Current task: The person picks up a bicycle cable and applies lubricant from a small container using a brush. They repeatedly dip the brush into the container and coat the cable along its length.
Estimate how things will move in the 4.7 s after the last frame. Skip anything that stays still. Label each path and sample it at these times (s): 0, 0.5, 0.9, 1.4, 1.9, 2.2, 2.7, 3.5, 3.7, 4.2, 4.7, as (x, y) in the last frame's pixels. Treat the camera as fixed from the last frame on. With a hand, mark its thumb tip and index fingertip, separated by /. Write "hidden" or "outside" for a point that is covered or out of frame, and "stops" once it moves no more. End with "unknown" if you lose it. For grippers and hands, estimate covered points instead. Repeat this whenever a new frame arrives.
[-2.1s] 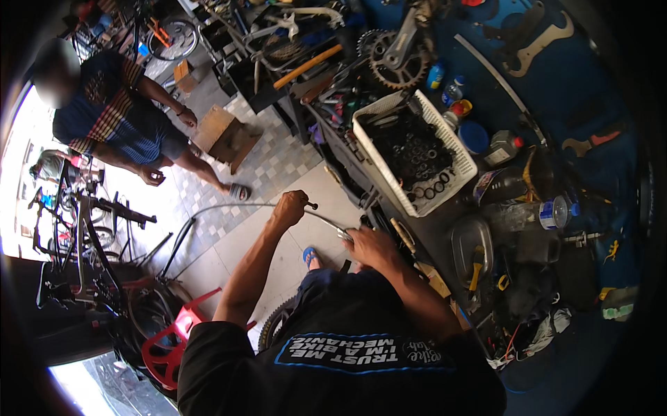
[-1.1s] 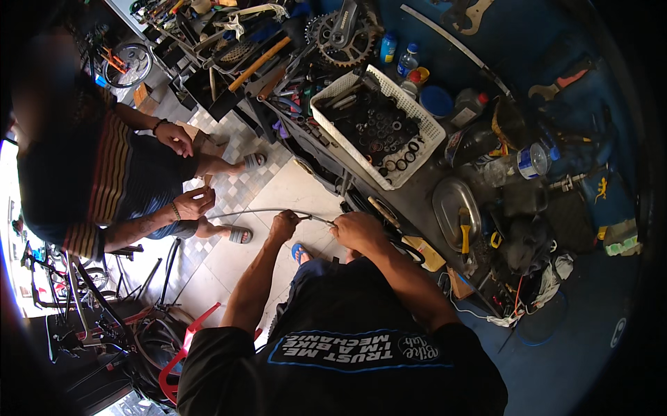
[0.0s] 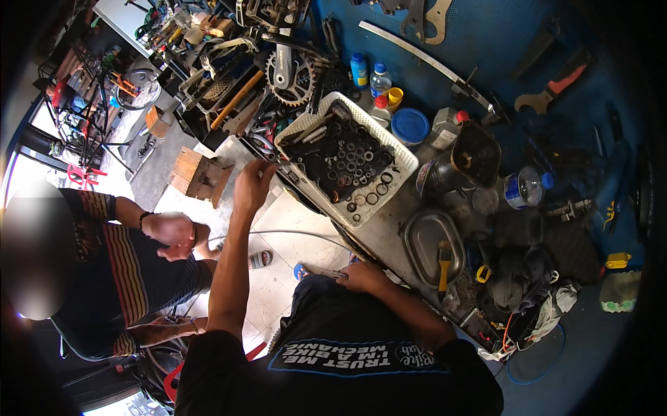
air blow gun with grey hose: (341, 275) (347, 272) (348, 269) (335, 266) (309, 275) (296, 282) (291, 269) (332, 250) (342, 254) (340, 254) (323, 251)
dark grey rag: (520, 278) (520, 278) (520, 278) (520, 278) (520, 278) (520, 278) (520, 278) (533, 273) (543, 263) (537, 259) (542, 291)
left hand: (275, 167)/(267, 167) (303, 142)/(300, 135) (286, 140)/(275, 147) (229, 144)/(223, 156) (237, 165)/(233, 169) (259, 185)/(251, 188) (256, 209)/(269, 206) (316, 213)/(327, 227) (330, 222)/(341, 236) (327, 221)/(337, 233) (314, 218)/(321, 232)
right hand: (338, 282)/(349, 276) (343, 279)/(348, 273) (346, 276)/(351, 270) (331, 275)/(339, 268) (304, 284)/(311, 275) (290, 290)/(298, 283) (280, 280)/(293, 267) (497, 266)/(503, 264) (522, 267)/(531, 261) (509, 258)/(519, 263) (548, 269)/(551, 280)

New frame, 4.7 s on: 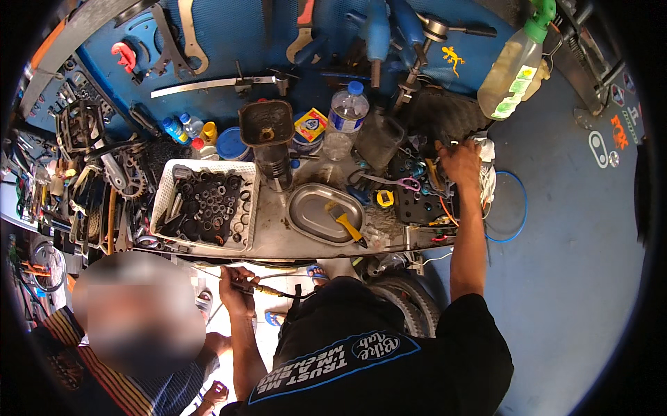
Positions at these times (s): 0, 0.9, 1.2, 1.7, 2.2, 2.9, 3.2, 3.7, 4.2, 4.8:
air blow gun with grey hose: (246, 286) (217, 327) (215, 322) (252, 286) (266, 279) (286, 267) (292, 266) (239, 299) (195, 342) (211, 330)
small metal bearing part: hidden hidden hidden hidden hidden hidden (185, 193) (187, 306) (194, 346) (198, 333)
dark grey rag: (450, 166) (429, 166) stops
left hand: (218, 267)/(233, 273) (203, 285)/(216, 294) (191, 310)/(207, 310) (201, 280)/(213, 261) (173, 219)/(174, 215) (191, 201)/(181, 195) (191, 198)/(182, 191) (190, 305)/(185, 302) (195, 346)/(192, 344) (198, 332)/(199, 332)
right hand: (440, 147)/(453, 153) (235, 267)/(239, 276) (231, 331)/(207, 298) (262, 300)/(249, 285) (270, 289)/(259, 276) (290, 278)/(282, 266) (295, 280)/(288, 265) (241, 306)/(250, 296) (200, 345)/(207, 335) (214, 334)/(225, 326)

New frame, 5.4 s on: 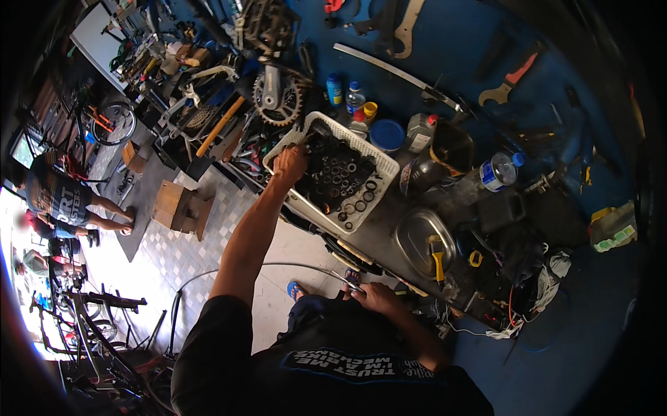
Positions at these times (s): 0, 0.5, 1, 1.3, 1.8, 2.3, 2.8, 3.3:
air blow gun with grey hose: (355, 288) (369, 284) (350, 282) (311, 276) (272, 281) (281, 284) (303, 278) (352, 291)
small metal bearing part: hidden hidden (306, 161) (260, 248) (245, 280) (251, 274) (262, 271) (307, 161)
left hand: (306, 158)/(304, 150) (314, 155)/(314, 150) (312, 174)/(302, 166) (265, 255)/(264, 249) (249, 280)/(248, 276) (256, 274)/(255, 269) (268, 271)/(266, 266) (310, 169)/(309, 158)
right hand: (351, 294)/(360, 292) (366, 287)/(365, 290) (349, 290)/(357, 286) (307, 281)/(316, 275) (270, 286)/(280, 283) (278, 288)/(288, 285) (300, 283)/(306, 279) (346, 296)/(350, 292)

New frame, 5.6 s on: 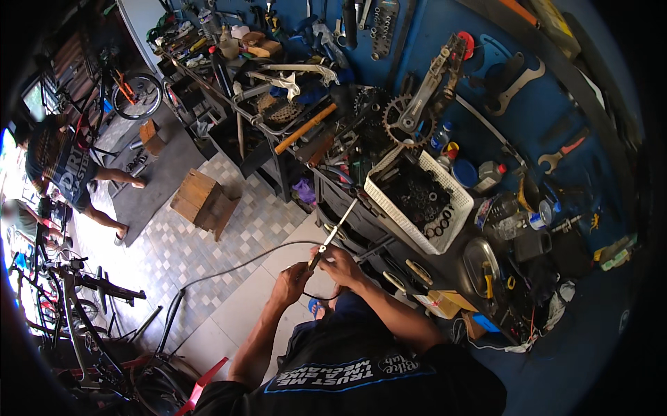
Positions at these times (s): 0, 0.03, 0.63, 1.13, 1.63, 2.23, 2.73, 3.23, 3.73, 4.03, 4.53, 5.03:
air blow gun with grey hose: (320, 253) (321, 247) (306, 195) (284, 154) (295, 169) (299, 162) stops
dark bottle with square funnel: (509, 203) (509, 203) (509, 203) (509, 203) (509, 203) (509, 203) (509, 203) (509, 203) (509, 203) (509, 203) (509, 200) (525, 213)
left hand: (309, 274)/(307, 267) (310, 271)/(308, 266) (308, 226)/(303, 220) (291, 183)/(289, 177) (298, 191)/(298, 184) (300, 240)/(298, 237) (390, 225)/(392, 223) (390, 212)/(398, 205) (402, 205)/(403, 201) (407, 210)/(403, 205) (408, 220)/(403, 217) (409, 221)/(404, 219)
right hand: (310, 259)/(310, 252) (314, 259)/(312, 250) (325, 234)/(324, 223) (311, 247)/(315, 239) (307, 251)/(309, 250) (329, 265)/(332, 264) (401, 297)/(399, 289) (401, 292)/(399, 286) (414, 295)/(412, 291) (451, 261)/(458, 254) (473, 205)/(498, 206) (491, 221)/(510, 221)

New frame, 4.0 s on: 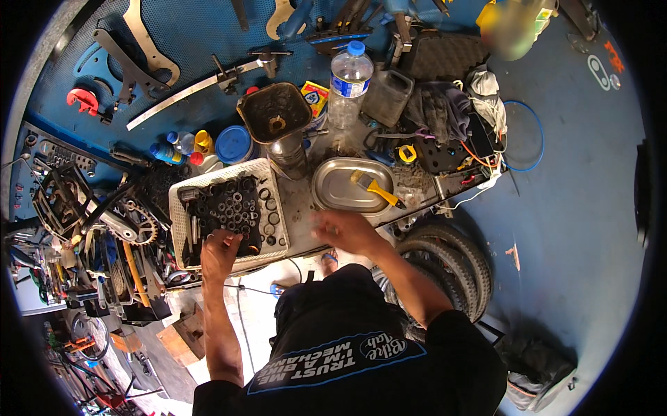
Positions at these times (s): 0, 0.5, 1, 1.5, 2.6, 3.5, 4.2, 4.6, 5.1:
dark bottle with square funnel: (281, 133) (284, 133) (320, 115) (351, 98) (323, 117) stops
white plastic basket of bearings: (229, 216) (229, 216) (226, 216) (226, 218) (277, 207) (262, 213) stops
black crankset with pedal: (135, 222) (135, 222) (135, 222) (135, 222) (135, 222) (135, 222) (152, 203) (115, 209) (130, 219)
left hand: (239, 238)/(232, 238) (246, 248)/(242, 250) (247, 248)/(243, 251) (261, 262)/(252, 252) (315, 255)/(317, 245) (178, 270)/(159, 266) (161, 273)/(152, 264) (106, 247)/(102, 239) (119, 242)/(113, 235)
right hand: (315, 235)/(316, 216) (275, 162)/(300, 126) (311, 147)/(333, 117) (336, 131)/(359, 107) (338, 186)/(339, 168) (210, 272)/(202, 258) (188, 200)/(191, 197) (173, 184)/(175, 187) (179, 171)/(180, 177)

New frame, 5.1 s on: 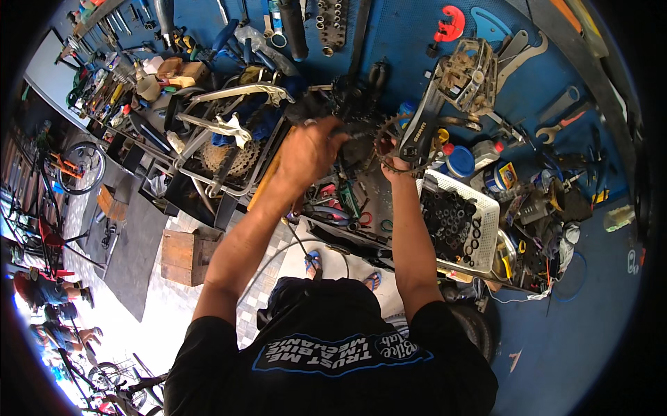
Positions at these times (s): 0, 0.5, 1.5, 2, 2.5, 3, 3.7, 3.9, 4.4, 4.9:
black crankset with pedal: (352, 130) (367, 149) (362, 153) (359, 148) stops
left hand: (345, 138)/(337, 126) (359, 203)/(365, 192) (347, 233)/(348, 212) (304, 239)/(300, 225) (315, 255)/(316, 239) (333, 275)/(335, 258) (211, 184)/(209, 175) (208, 175)/(207, 158) (233, 184)/(237, 133) (226, 166)/(255, 126)
right hand: (393, 134)/(385, 137) (396, 162)/(393, 165) (375, 190)/(379, 186) (360, 202)/(374, 185) (369, 214)/(380, 201) (371, 239)/(371, 256) (293, 217)/(298, 194) (265, 179)/(268, 169) (251, 168)/(251, 171) (259, 161)/(260, 160)

